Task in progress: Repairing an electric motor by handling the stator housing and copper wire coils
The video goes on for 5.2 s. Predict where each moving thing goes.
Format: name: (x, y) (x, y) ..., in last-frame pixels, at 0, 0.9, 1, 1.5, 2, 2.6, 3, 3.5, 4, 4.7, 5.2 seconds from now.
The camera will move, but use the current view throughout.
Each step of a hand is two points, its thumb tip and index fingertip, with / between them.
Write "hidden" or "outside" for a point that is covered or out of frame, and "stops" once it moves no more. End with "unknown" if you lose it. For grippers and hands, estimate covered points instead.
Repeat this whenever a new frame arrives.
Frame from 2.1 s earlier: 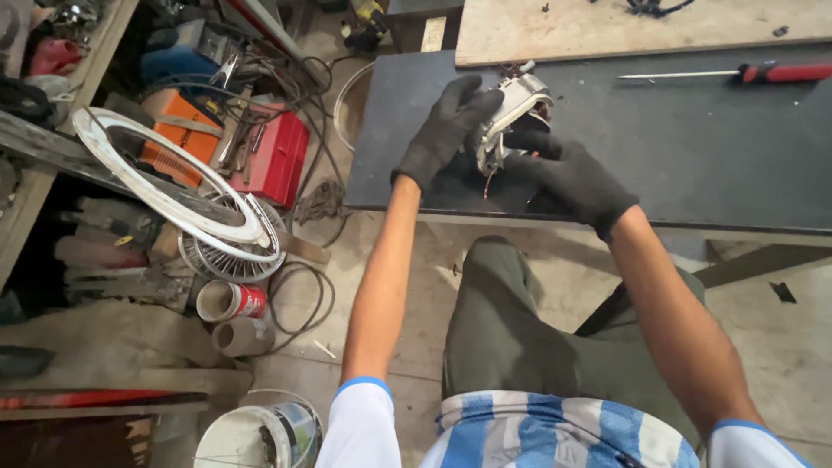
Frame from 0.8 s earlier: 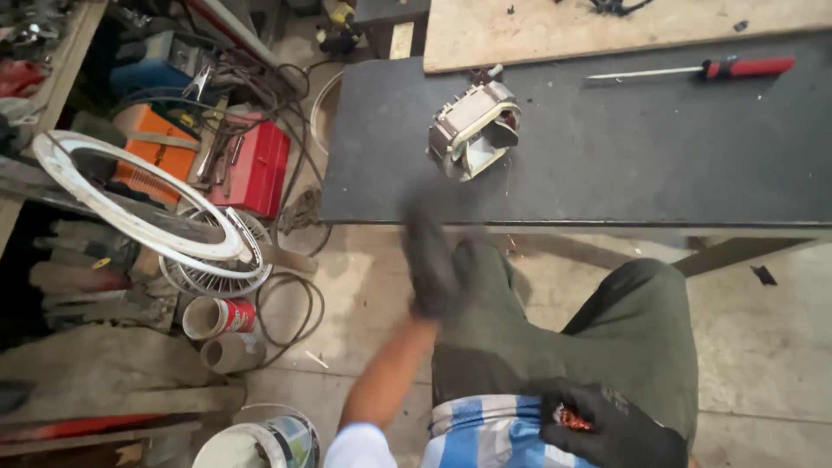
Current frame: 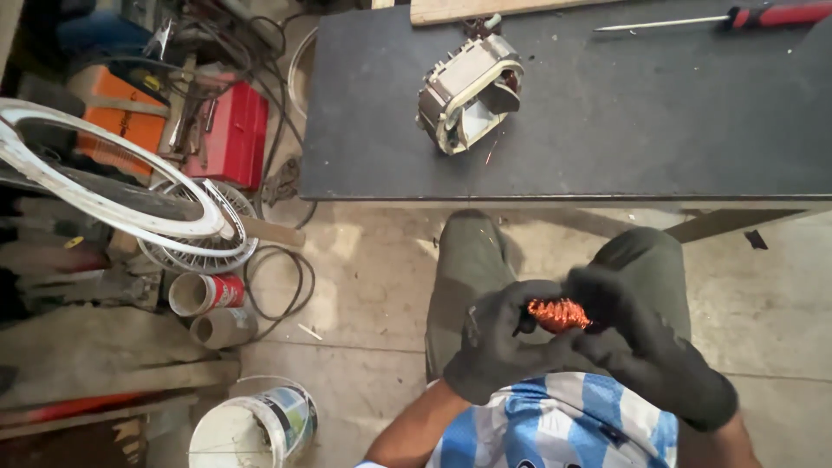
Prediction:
copper wire coil bundle: (559, 315) (555, 304) (553, 300) (555, 298) (536, 269) (529, 243) (534, 228) (522, 216) (516, 183) (504, 160) (507, 149)
left hand: (574, 345)/(556, 292) (565, 330)/(558, 288) (563, 324)/(555, 286) (558, 323)/(569, 284) (550, 281)/(543, 260) (547, 261)/(507, 216) (547, 246)/(523, 194) (527, 235)/(502, 195) (488, 206)/(487, 174) (482, 137)/(498, 175) (496, 101)/(455, 59)
right hand: (583, 348)/(580, 277) (595, 324)/(571, 307) (593, 327)/(571, 308) (590, 319)/(585, 344) (568, 306)/(560, 283) (554, 264)/(551, 274) (560, 225)/(582, 258) (567, 233)/(547, 207) (551, 188)/(557, 205) (504, 184)/(499, 138) (505, 161)/(513, 131)

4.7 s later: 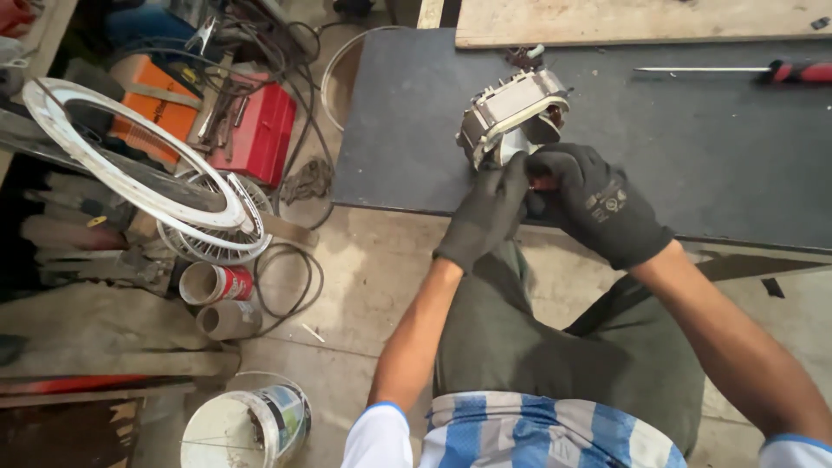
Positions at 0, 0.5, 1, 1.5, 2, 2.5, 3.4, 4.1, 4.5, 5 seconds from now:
metal motor stator housing: (514, 117) (528, 110) (531, 110) (537, 110) (526, 120) (525, 117) (527, 114) (527, 123) (528, 119) (544, 120)
copper wire coil bundle: (542, 182) (547, 171) (611, 200) (618, 205) (571, 175) (573, 173) hidden (475, 292) (495, 296) (612, 318)
left hand: (523, 157)/(533, 195) (542, 124)/(504, 78) (553, 124)/(502, 87) (549, 135)/(513, 81) (504, 153)/(490, 87) (507, 136)/(486, 85) (519, 140)/(499, 86) (515, 157)/(510, 72) (523, 155)/(520, 95) (528, 154)/(505, 62)
right hand: (540, 205)/(539, 159) (543, 183)/(554, 154) (592, 203)/(604, 175) (589, 222)/(587, 203) (557, 193)/(551, 169) (552, 185)/(552, 161) (517, 321)/(498, 294) (472, 302)/(443, 269) (479, 310)/(490, 302) (605, 328)/(582, 301)

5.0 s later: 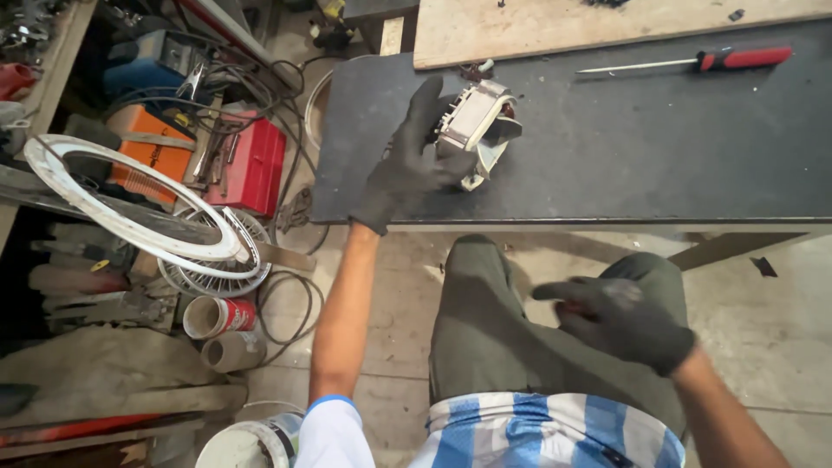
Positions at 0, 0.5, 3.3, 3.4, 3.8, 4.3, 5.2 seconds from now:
metal motor stator housing: (477, 130) (473, 128) (486, 109) (478, 118) stops
copper wire coil bundle: (572, 309) (807, 433) hidden hidden outside (624, 433) (595, 422)
left hand: (468, 163)/(437, 82) (467, 164)/(453, 99) (473, 121)/(448, 75) (538, 227)/(518, 173) outside outside (569, 436)/(584, 398)
right hand: (566, 321)/(543, 297) (758, 429)/(728, 395) unknown

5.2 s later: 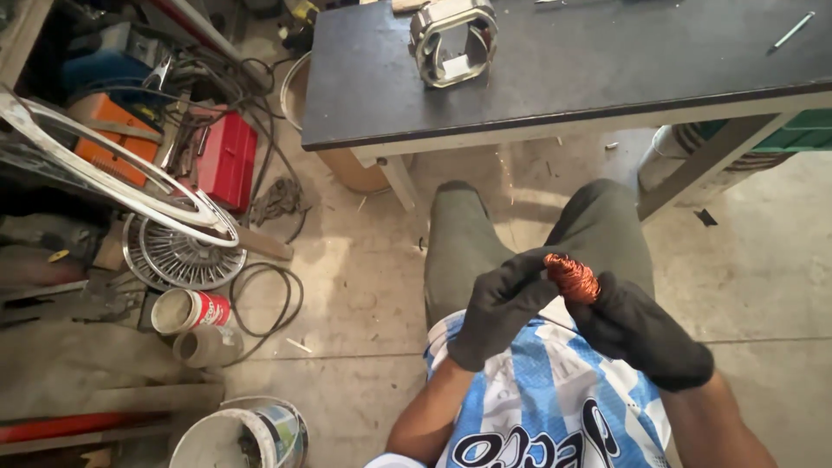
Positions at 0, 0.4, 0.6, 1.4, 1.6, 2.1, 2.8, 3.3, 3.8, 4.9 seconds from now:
copper wire coil bundle: (572, 278) (547, 257) (547, 253) (549, 258) (531, 239) (534, 237) (549, 232) (552, 260) (546, 270) (532, 207)
left hand: (551, 291)/(561, 257) (545, 275)/(546, 239) (554, 269)/(549, 234) (552, 276)/(553, 256) (542, 251)/(536, 228) (533, 243)/(533, 222) (533, 226)/(544, 224) (548, 247)/(533, 237) (531, 228)/(535, 222) (499, 170)/(523, 147)
right hand: (604, 285)/(587, 319) (558, 290)/(563, 265) (549, 276)/(567, 242) (575, 258)/(574, 304) (555, 265)/(562, 251) (559, 269)/(552, 264) (567, 247)/(546, 234) (567, 248)/(552, 253) (589, 266)/(546, 247) (588, 207)/(548, 188)

